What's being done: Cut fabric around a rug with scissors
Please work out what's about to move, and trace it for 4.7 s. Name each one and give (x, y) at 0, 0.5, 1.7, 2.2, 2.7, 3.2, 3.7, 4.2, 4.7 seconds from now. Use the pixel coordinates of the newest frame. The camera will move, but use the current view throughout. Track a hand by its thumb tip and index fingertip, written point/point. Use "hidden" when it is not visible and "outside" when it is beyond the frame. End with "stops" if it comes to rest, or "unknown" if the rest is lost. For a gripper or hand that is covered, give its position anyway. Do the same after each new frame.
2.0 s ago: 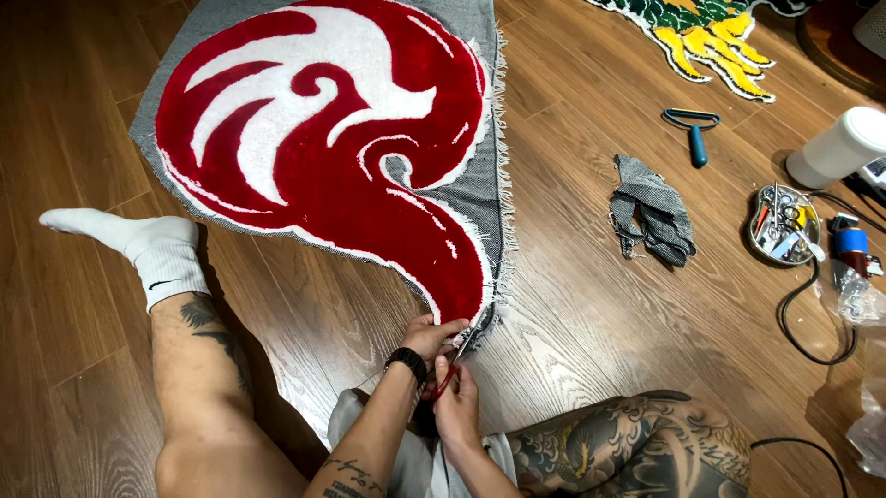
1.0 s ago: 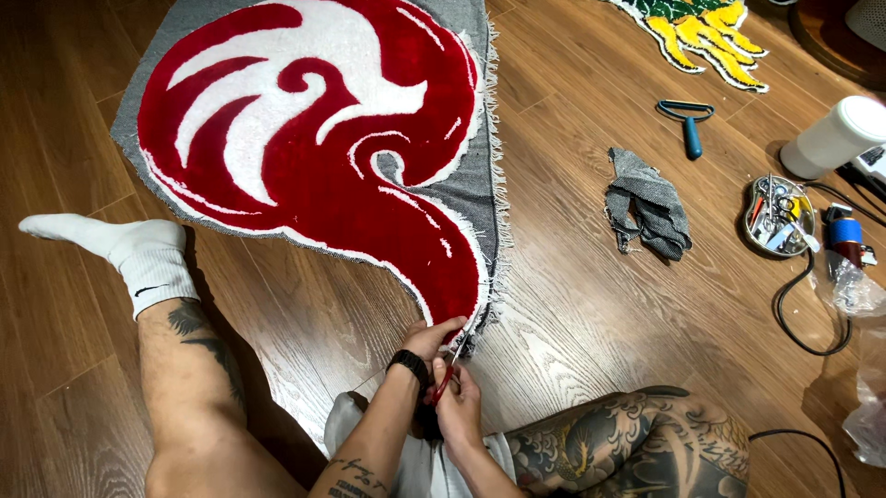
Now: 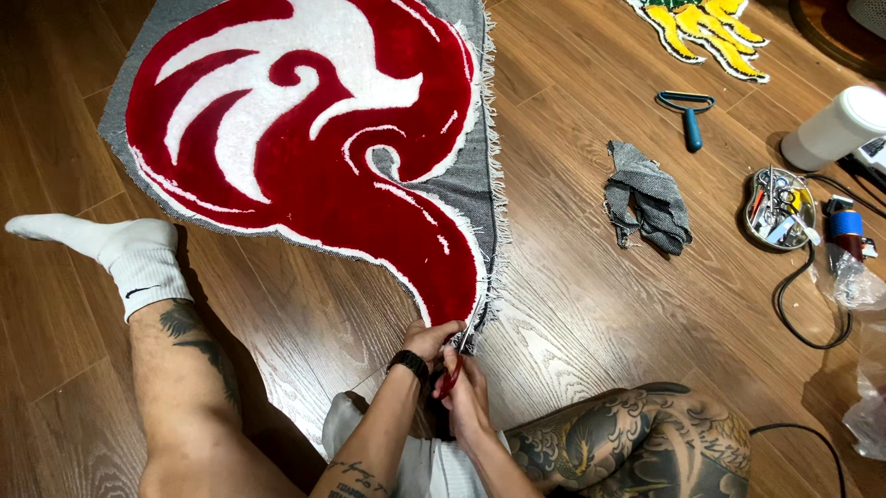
red-handled scissors: (455, 362) (457, 358) (460, 354) (466, 342) (470, 340) (470, 339) (476, 330) (472, 341) (477, 327)
right hand: (447, 349)/(442, 356) (446, 348)/(440, 354) (449, 343)/(443, 352) (460, 330)/(449, 339) (462, 328)/(452, 334) (462, 330)/(452, 339) (470, 319)/(456, 328) (462, 332)/(456, 340) (468, 310)/(464, 331)

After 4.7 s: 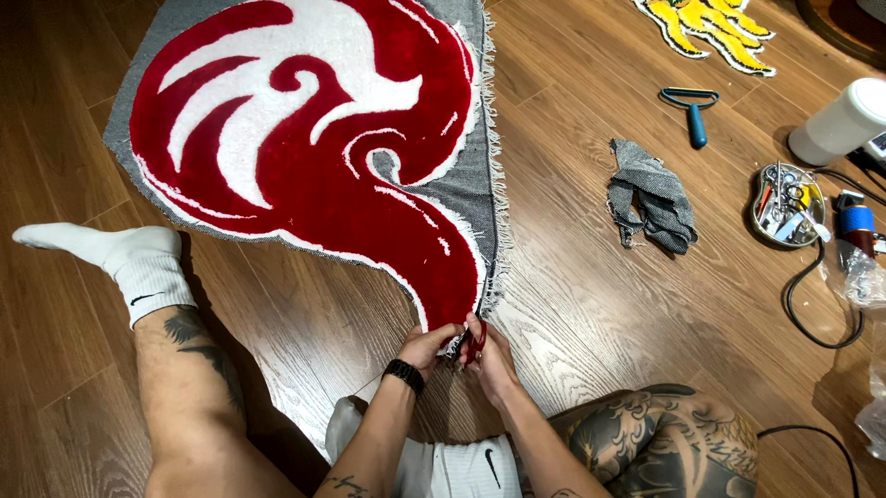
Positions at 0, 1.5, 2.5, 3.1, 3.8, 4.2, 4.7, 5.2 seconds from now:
red-handled scissors: (478, 329) (479, 325) (486, 315) (485, 325) (486, 323) (491, 308) (492, 313) (490, 301)
right hand: (468, 312)/(465, 333) (467, 313)/(466, 334) (471, 302)/(472, 322) (471, 311)/(473, 328) (469, 309)/(474, 325) (475, 292)/(478, 314) (473, 305)/(482, 321) (472, 291)/(481, 311)

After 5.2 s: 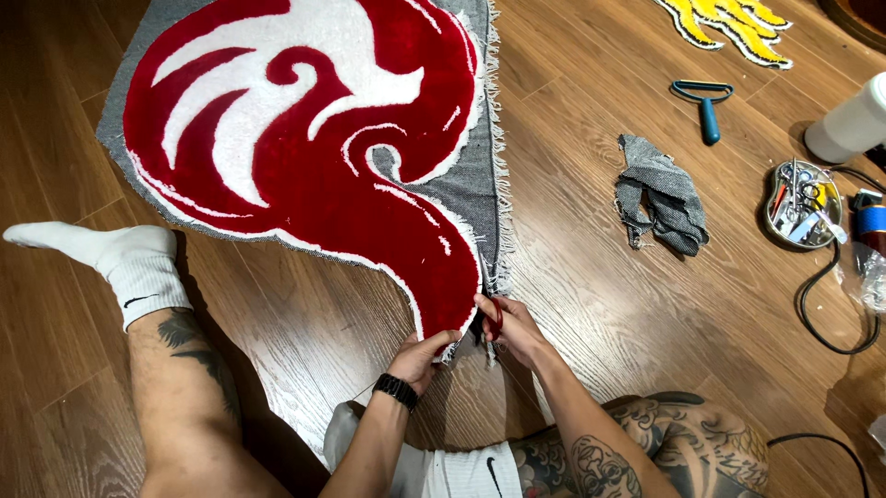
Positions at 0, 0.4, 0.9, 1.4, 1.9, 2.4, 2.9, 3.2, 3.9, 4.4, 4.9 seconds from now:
red-handled scissors: (493, 304) (496, 299) (494, 305) (494, 290) (498, 296) (493, 286) (495, 284) (493, 283) (490, 277) stops
left hand: (470, 333)/(454, 328) (467, 336)/(453, 329) (465, 335)/(452, 330) (464, 335)/(450, 328) (463, 337)/(447, 332) (464, 334)/(448, 329) (462, 334)/(446, 330) (459, 335)/(444, 330) (450, 338)/(416, 337) (450, 339)/(438, 330) (450, 341)/(436, 332)
right hand: (474, 294)/(483, 314) (476, 286)/(480, 309) (473, 296)/(483, 314) (473, 279)/(479, 302) (477, 286)/(480, 308) (472, 276)/(479, 300) (474, 273)/(478, 298) (473, 271)/(480, 295) (470, 271)/(480, 293) stops

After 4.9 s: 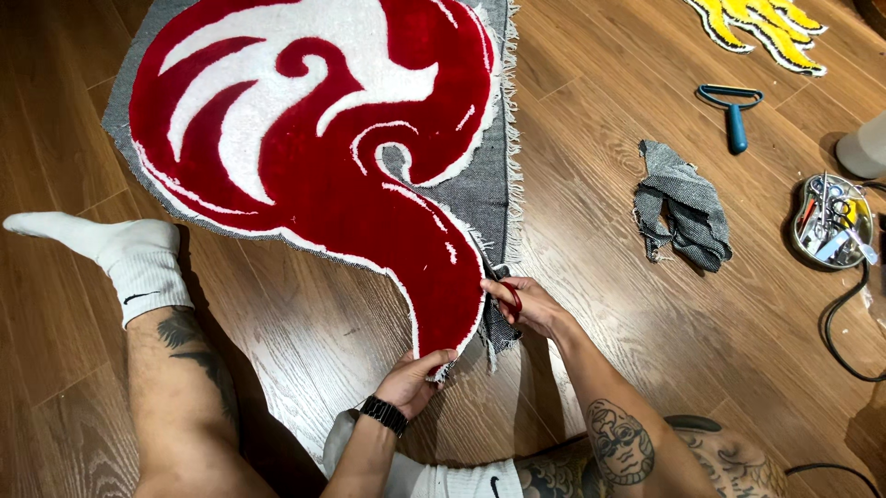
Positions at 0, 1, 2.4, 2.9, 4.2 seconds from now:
red-handled scissors: (501, 286) (497, 272) (495, 261) (496, 259) (522, 266)
left hand: (457, 354)/(442, 343) (454, 356)/(440, 343) (450, 355)/(437, 345) (449, 355)/(440, 344) (479, 282)/(455, 261)
right hand: (482, 284)/(491, 299) (472, 266)/(484, 285) (467, 253)/(486, 269) (473, 255)/(492, 272) (512, 272)/(528, 286)

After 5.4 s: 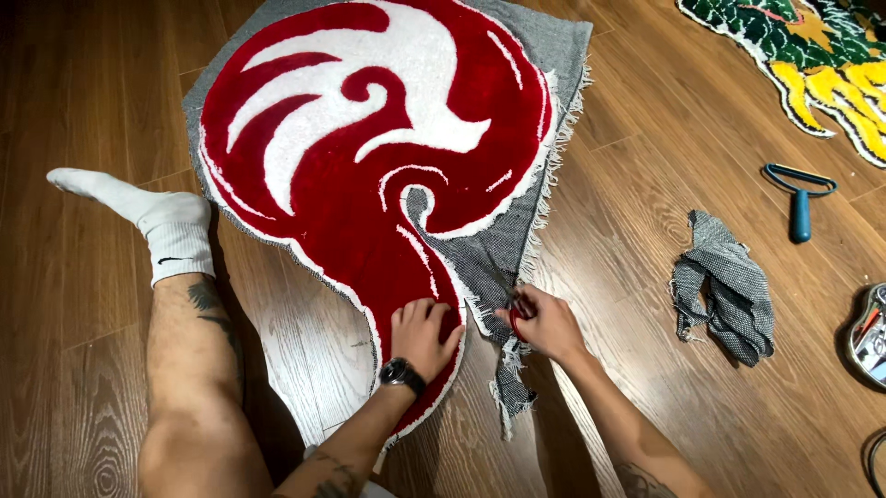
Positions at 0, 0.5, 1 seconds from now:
red-handled scissors: (514, 299) (500, 346) (492, 352)
right hand: (502, 322)/(509, 306) (483, 357)/(497, 371) (477, 364)/(492, 379)

